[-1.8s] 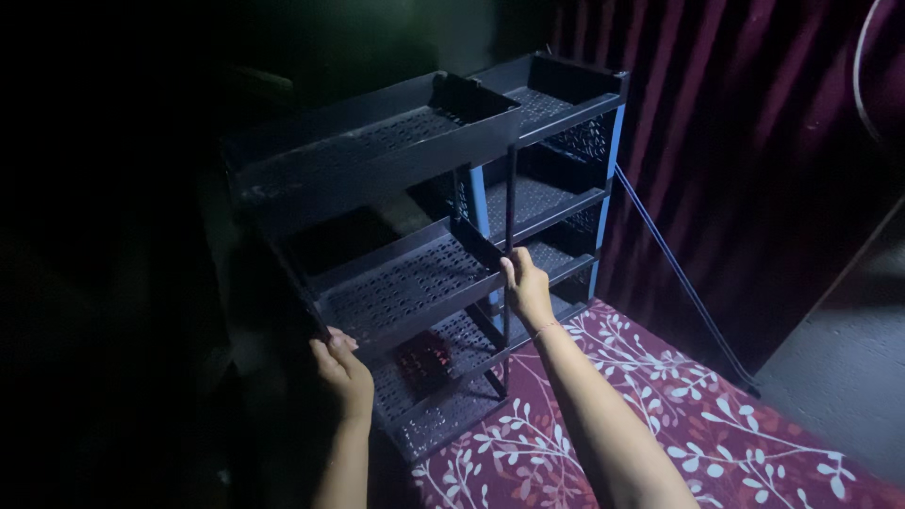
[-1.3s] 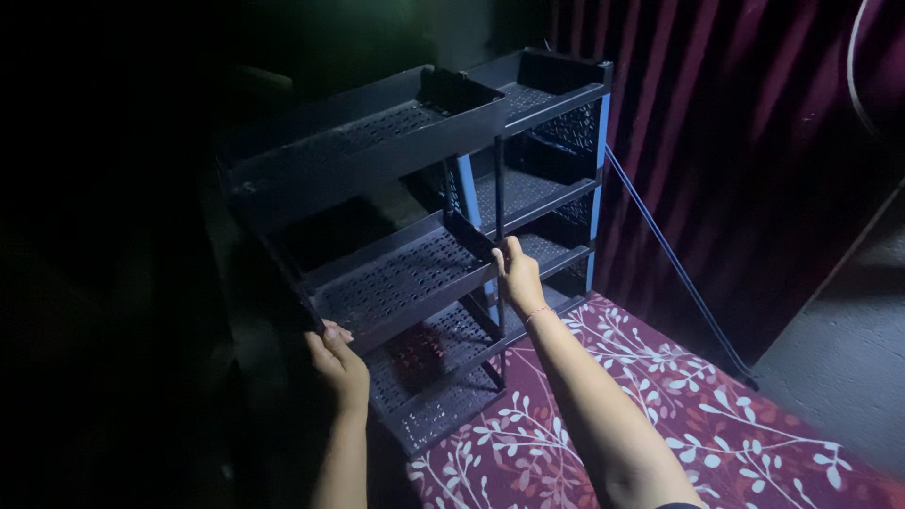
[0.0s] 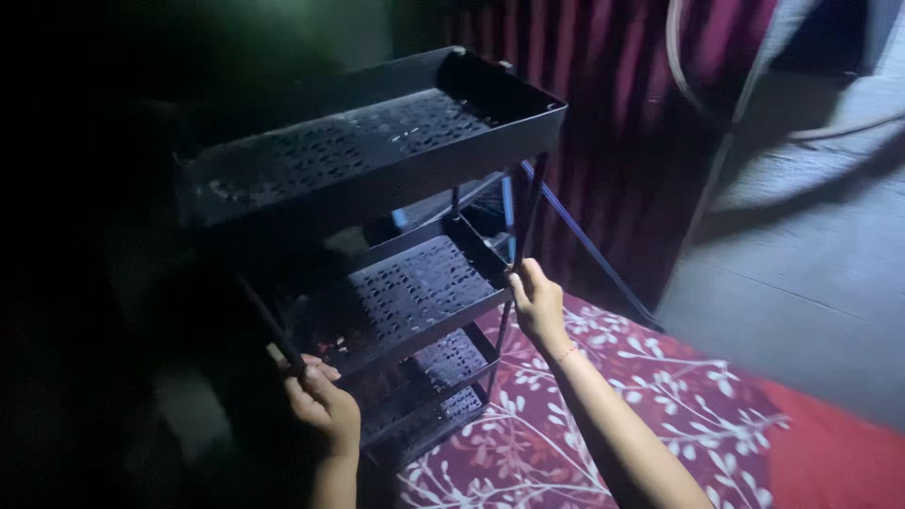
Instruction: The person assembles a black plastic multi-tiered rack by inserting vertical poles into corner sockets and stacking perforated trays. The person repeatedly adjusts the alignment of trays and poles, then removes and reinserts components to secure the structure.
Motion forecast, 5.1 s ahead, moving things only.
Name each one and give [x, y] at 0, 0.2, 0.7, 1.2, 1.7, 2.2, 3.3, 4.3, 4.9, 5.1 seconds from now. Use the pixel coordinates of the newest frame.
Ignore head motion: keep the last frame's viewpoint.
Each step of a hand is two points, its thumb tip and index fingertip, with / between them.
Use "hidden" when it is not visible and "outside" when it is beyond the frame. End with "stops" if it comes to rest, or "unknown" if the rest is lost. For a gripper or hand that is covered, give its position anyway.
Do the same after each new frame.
black plastic four-tier rack: [403, 294] [477, 290] [695, 315] [794, 307] [815, 291] [841, 289] [849, 314] [869, 301] [847, 290] [860, 280]
small black plastic peg: [505, 65] [654, 57] outside outside outside outside outside outside outside outside
small black plastic peg: hidden hidden [581, 79] [734, 51] [759, 39] [803, 28] [807, 57] [808, 45] [784, 54] [801, 51]
left hand: [310, 364]/[319, 360] [386, 341]/[394, 336] [574, 294]/[584, 301] [662, 261]/[668, 271] [685, 245]/[692, 255] [709, 236]/[716, 247] [746, 165]/[774, 162] [753, 122]/[754, 147] [750, 126]/[773, 143] [767, 123]/[785, 142]
right hand: [512, 275]/[514, 271] [613, 291]/[610, 285] [879, 371]/[881, 373] outside outside outside outside outside outside [795, 81]/[864, 72]

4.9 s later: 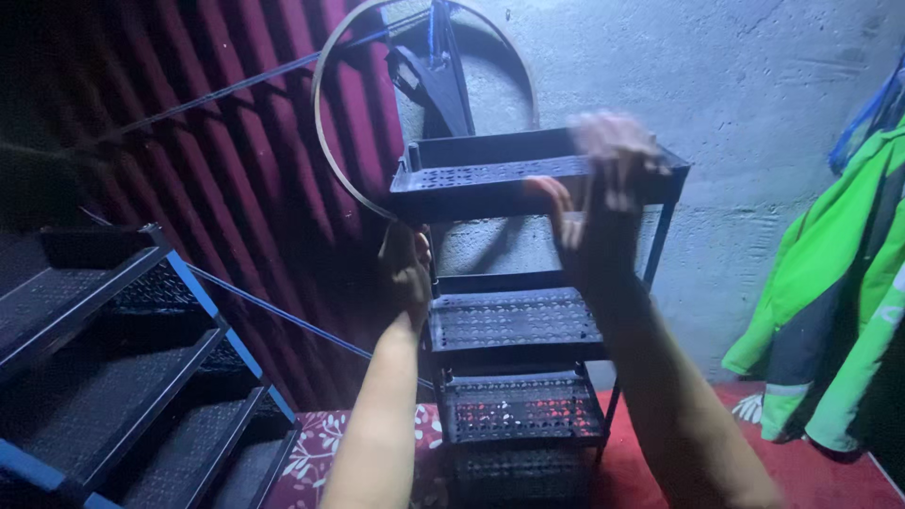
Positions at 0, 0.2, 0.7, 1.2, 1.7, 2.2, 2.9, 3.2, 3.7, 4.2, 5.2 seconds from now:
black plastic four-tier rack: [520, 317] [517, 315] [516, 317] [519, 318] [529, 320] [529, 320] [526, 313] [524, 314] [532, 332] stops
small black plastic peg: [655, 141] [652, 140] [651, 140] [656, 139] [661, 137] [666, 146] [643, 144] [656, 117] [548, 105] [486, 134] [666, 508]
left hand: [399, 225]/[423, 231] [406, 222]/[428, 229] [412, 223]/[426, 225] [399, 220]/[408, 212] [542, 194]/[540, 159] [647, 187]/[632, 185] [639, 182]/[635, 175] [635, 183]/[639, 166] [470, 144]/[468, 128] [368, 172]/[380, 164] outside/[656, 502]
right hand: [530, 181]/[583, 126] [393, 197]/[434, 179] [385, 185]/[436, 192] [620, 147]/[658, 144] [688, 189]/[656, 212] [677, 203]/[655, 221] [637, 144]/[660, 141] [656, 101]/[664, 108] [544, 77]/[544, 91] [483, 115]/[484, 118] outside/[684, 500]

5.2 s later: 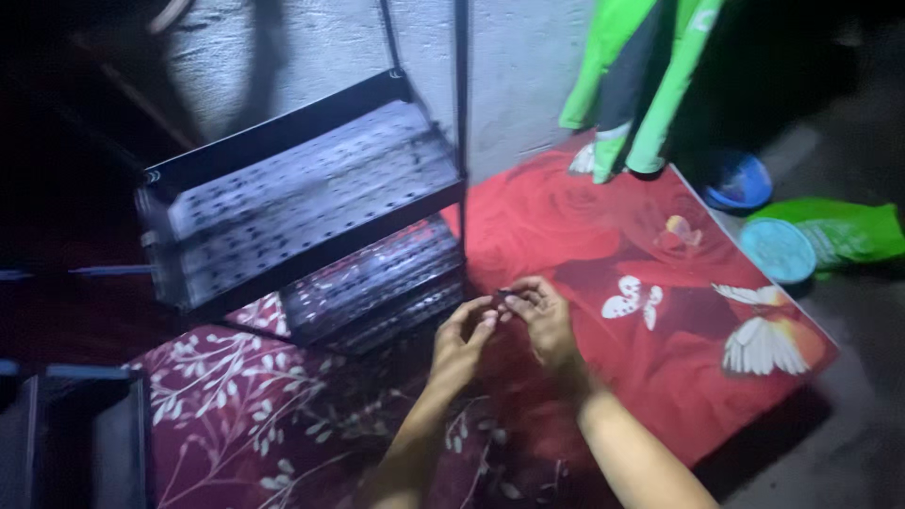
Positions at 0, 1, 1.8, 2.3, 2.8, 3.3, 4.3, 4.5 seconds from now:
black plastic four-tier rack: [304, 198] [304, 198] [304, 198] [304, 198] [304, 198] [282, 174] [278, 181] [281, 184]
small black plastic peg: [505, 296] [541, 262] stops
left hand: [490, 320]/[489, 304] [544, 285]/[541, 266] [537, 256]/[549, 238] [240, 369]/[285, 322] outside outside outside outside
right hand: [512, 302]/[514, 289] [549, 245]/[548, 237] [581, 192]/[583, 176] outside outside outside outside unknown

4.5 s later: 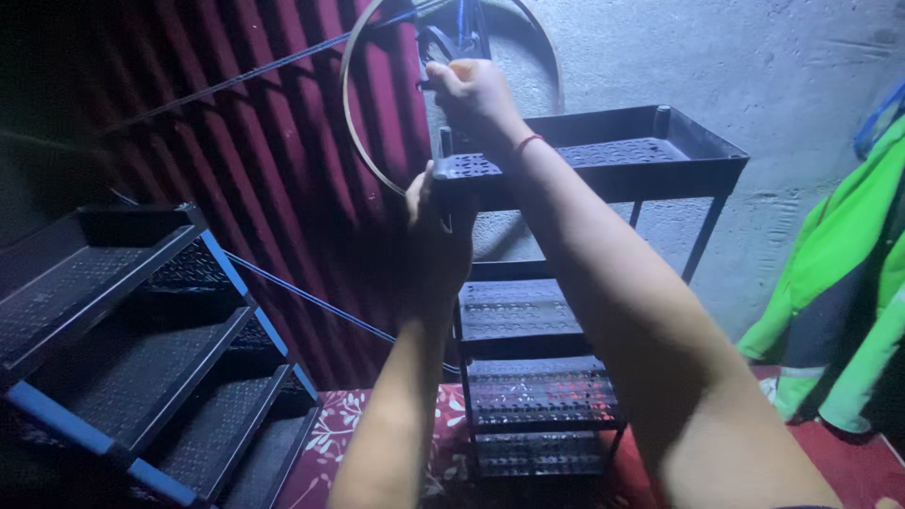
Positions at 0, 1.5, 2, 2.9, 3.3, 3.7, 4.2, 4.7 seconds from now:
black plastic four-tier rack: [534, 308] [529, 332] [529, 332] [529, 332] [529, 332] [553, 317] [563, 317] [561, 318]
small black plastic peg: [426, 85] [730, 447] [721, 477] hidden hidden hidden hidden hidden
left hand: [469, 197]/[436, 167] [742, 458]/[734, 426] outside/[697, 479] [748, 465]/[747, 430] [754, 375]/[772, 342] [726, 232]/[739, 188] [742, 188]/[705, 190] [667, 220]/[668, 179]
right hand: [429, 64]/[436, 95] [743, 450]/[743, 437] [722, 454]/[730, 447] [739, 432]/[742, 427] [778, 305]/[772, 292] [732, 218]/[704, 217] [747, 212]/[721, 223] [736, 235]/[704, 241]

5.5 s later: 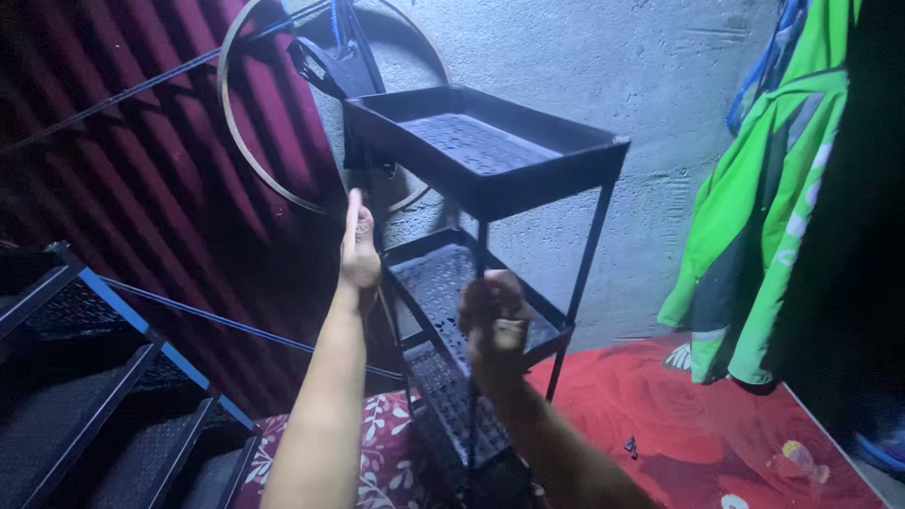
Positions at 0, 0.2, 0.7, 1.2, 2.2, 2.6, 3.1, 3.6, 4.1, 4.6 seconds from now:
black plastic four-tier rack: [474, 304] [480, 309] [439, 322] [481, 301] [453, 300] [457, 292] [455, 294] [458, 294] [465, 294] [468, 293]
left hand: [362, 212]/[359, 192] [398, 234]/[419, 212] [332, 243]/[357, 272] [326, 176]/[344, 174] [328, 226]/[353, 236] [319, 200]/[344, 216] [316, 205]/[337, 229] [310, 210]/[328, 224] [302, 203]/[325, 215] [356, 183]/[295, 173]
right hand: [477, 293]/[472, 291] [436, 284]/[434, 285] [498, 262]/[488, 261] [411, 264]/[399, 266] [365, 190]/[388, 179] [314, 188]/[359, 179] [304, 187]/[343, 163] [558, 169]/[552, 171] [582, 160]/[558, 186] [595, 158]/[572, 185]

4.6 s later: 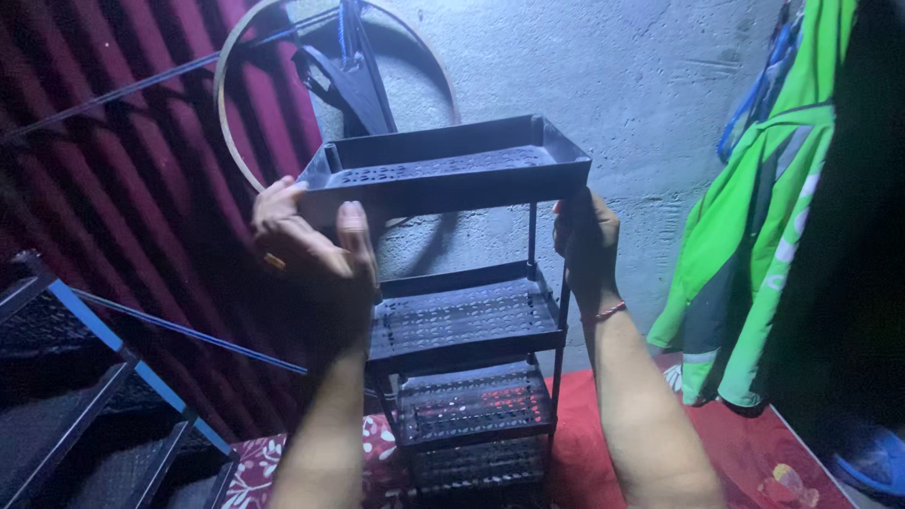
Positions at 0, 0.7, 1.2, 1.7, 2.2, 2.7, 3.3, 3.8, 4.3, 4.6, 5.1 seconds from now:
black plastic four-tier rack: [460, 318] [472, 317] [463, 322] [453, 316] [436, 328] [458, 323] [452, 319] [449, 323] [446, 328] [446, 324] [459, 328]
left hand: [353, 212]/[292, 202] [465, 177]/[444, 179] [455, 187]/[434, 184] [417, 202]/[403, 171] [451, 194]/[440, 178] [473, 221]/[456, 217] [430, 216]/[420, 206] [439, 227]/[412, 212] [406, 236]/[322, 207] [378, 273]/[404, 267] [413, 277]/[441, 284]
right hand: [584, 188]/[563, 213] [587, 179]/[566, 222] [577, 152]/[547, 153] [572, 145]/[550, 160] [536, 181]/[515, 208] [560, 199]/[539, 222] [540, 204]/[522, 232] [550, 193]/[502, 221] [499, 167]/[499, 171] [499, 156]/[491, 163] [547, 137]/[528, 142]

